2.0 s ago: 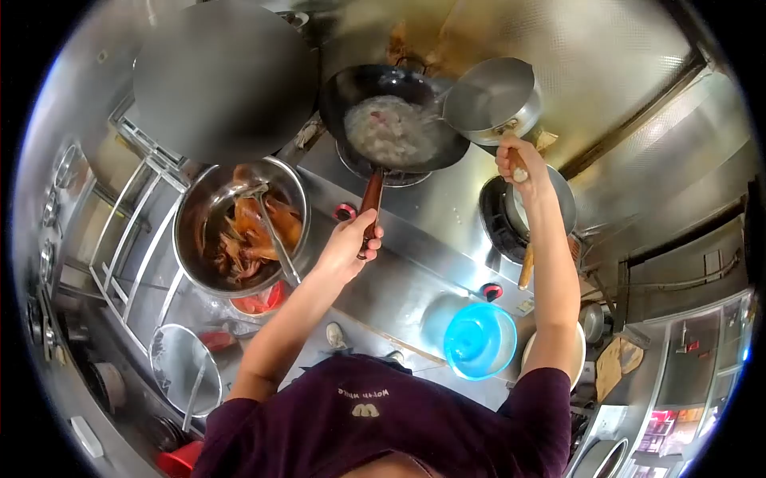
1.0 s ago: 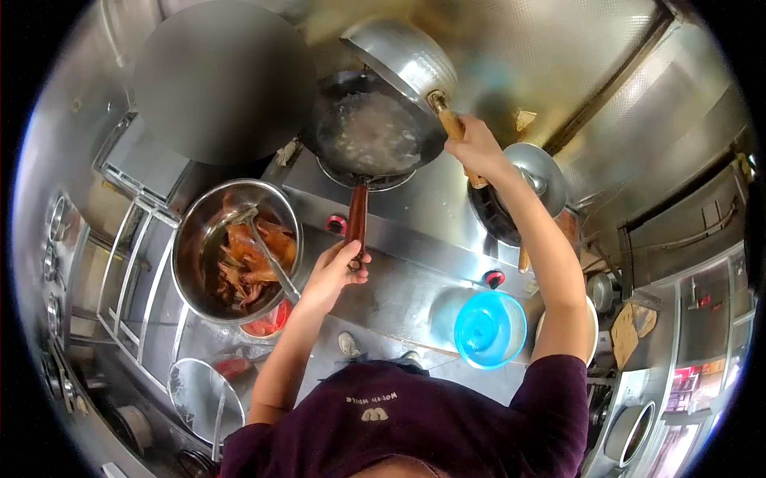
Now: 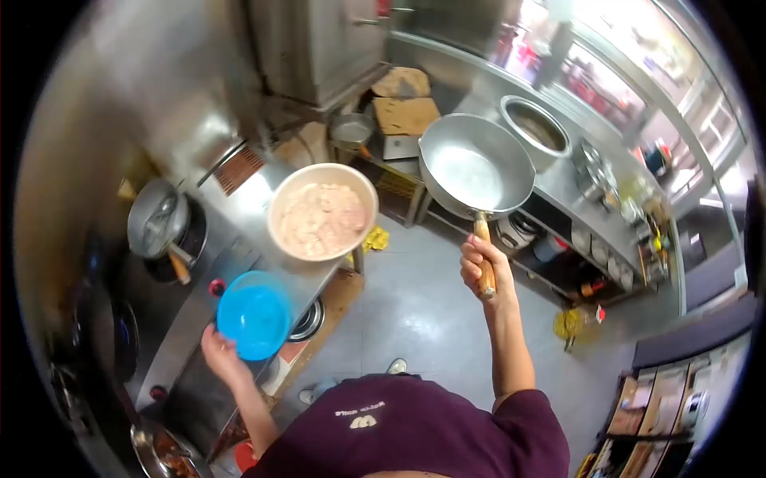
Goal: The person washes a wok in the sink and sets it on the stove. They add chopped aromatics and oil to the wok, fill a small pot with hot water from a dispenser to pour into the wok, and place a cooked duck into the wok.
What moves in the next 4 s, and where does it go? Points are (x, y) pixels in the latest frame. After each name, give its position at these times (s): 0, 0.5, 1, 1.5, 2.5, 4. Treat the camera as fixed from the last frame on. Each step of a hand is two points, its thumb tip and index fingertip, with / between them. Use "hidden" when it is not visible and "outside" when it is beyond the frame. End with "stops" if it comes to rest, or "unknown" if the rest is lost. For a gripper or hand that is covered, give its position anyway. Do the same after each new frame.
small aluminium pot with wooden handle: (476, 167) (522, 162) (440, 78) (405, 62) stops
red dispenser tap lever: hidden (438, 9) (394, 1) (412, 5) hidden (409, 9)
left hand: (209, 335)/(211, 326) (418, 97)/(419, 98) (389, 6)/outside (401, 13)/(397, 12) stops
right hand: (477, 240)/(477, 241) (524, 214)/(522, 213) (464, 115)/(460, 115) (436, 89)/(431, 91) (432, 84)/(428, 86) (434, 82)/(429, 84)

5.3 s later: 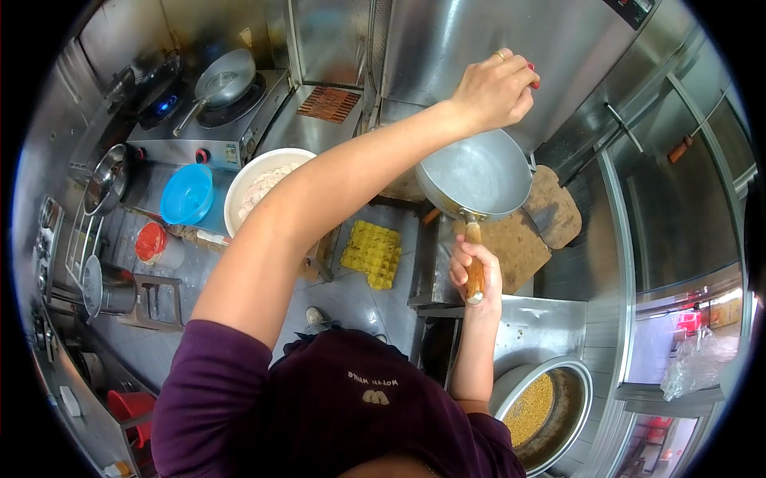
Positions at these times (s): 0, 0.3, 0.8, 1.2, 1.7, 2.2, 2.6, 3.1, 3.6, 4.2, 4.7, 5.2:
small aluminium pot with wooden handle: (475, 174) (475, 174) (475, 174) (475, 174) (476, 174) (477, 174) (478, 174) (479, 174) (479, 175) (466, 182) (355, 185) (146, 126)
red dispenser tap lever: (533, 74) (532, 74) (532, 74) (532, 74) (533, 74) (533, 74) (533, 74) (533, 74) (533, 75) (543, 65) (550, 59) (550, 59)

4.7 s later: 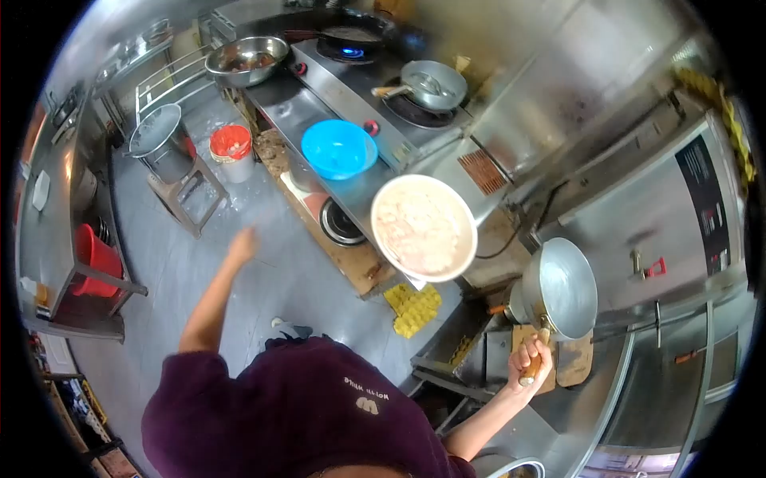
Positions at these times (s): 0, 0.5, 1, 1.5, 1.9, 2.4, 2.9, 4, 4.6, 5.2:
small aluminium pot with wooden handle: (558, 289) (448, 103) (398, 15) (377, 2) outside outside outside (495, 142) (492, 150) (495, 155)
left hand: (258, 237)/(256, 228) (194, 291)/(197, 294) (198, 235)/(201, 238) (193, 197)/(194, 201) (193, 155)/(196, 159) (195, 163)/(198, 168) (205, 166)/(208, 170) (242, 178)/(243, 184) (235, 193)/(236, 199) (242, 189)/(242, 193)
right hand: (542, 341)/(538, 336) (447, 149)/(447, 148) (391, 20)/(395, 24) (368, 5)/(369, 6) (360, 4)/(362, 4) outside/(351, 2) outside (477, 170)/(478, 172) stops

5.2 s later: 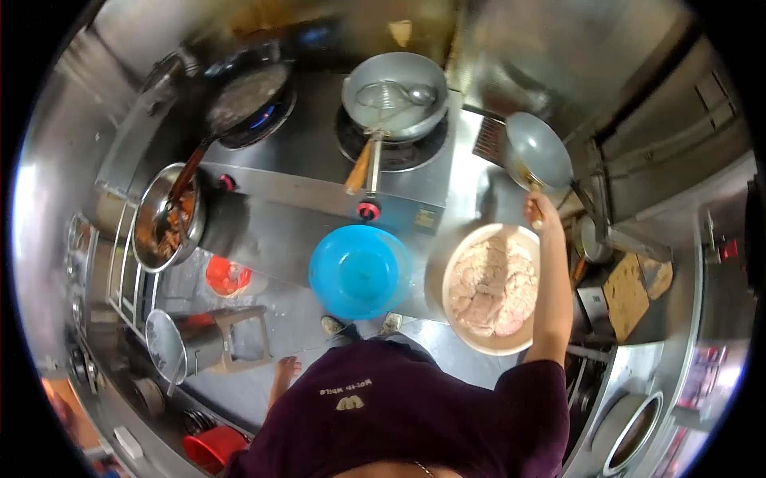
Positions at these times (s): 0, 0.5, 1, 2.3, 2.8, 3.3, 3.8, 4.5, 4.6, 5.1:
small aluminium pot with wooden handle: (536, 154) (513, 141) (506, 144) hidden hidden (504, 136) stops
whole cooked duck: (180, 215) (180, 215) (180, 215) (153, 210) (120, 189) (100, 151) (153, 78) (223, 72) (234, 74) (236, 90)
long steel ladle: (180, 223) (180, 223) (180, 223) (181, 194) (185, 220) (172, 226) stops
left hand: (298, 359)/(299, 357) (288, 367)/(295, 371) (222, 326)/(227, 325) (159, 214)/(158, 207) (109, 184)/(109, 174) (71, 138)/(72, 128) (114, 54)/(121, 45) (222, 50)/(227, 43) (236, 54)/(240, 50) (237, 88)/(245, 76)
right hand: (526, 194)/(531, 198) (510, 177)/(512, 184) (516, 178)/(519, 186) (180, 220)/(188, 208) (181, 237)/(185, 223) (172, 251)/(177, 234) (184, 240)/(197, 223) (222, 236)/(234, 227) stops

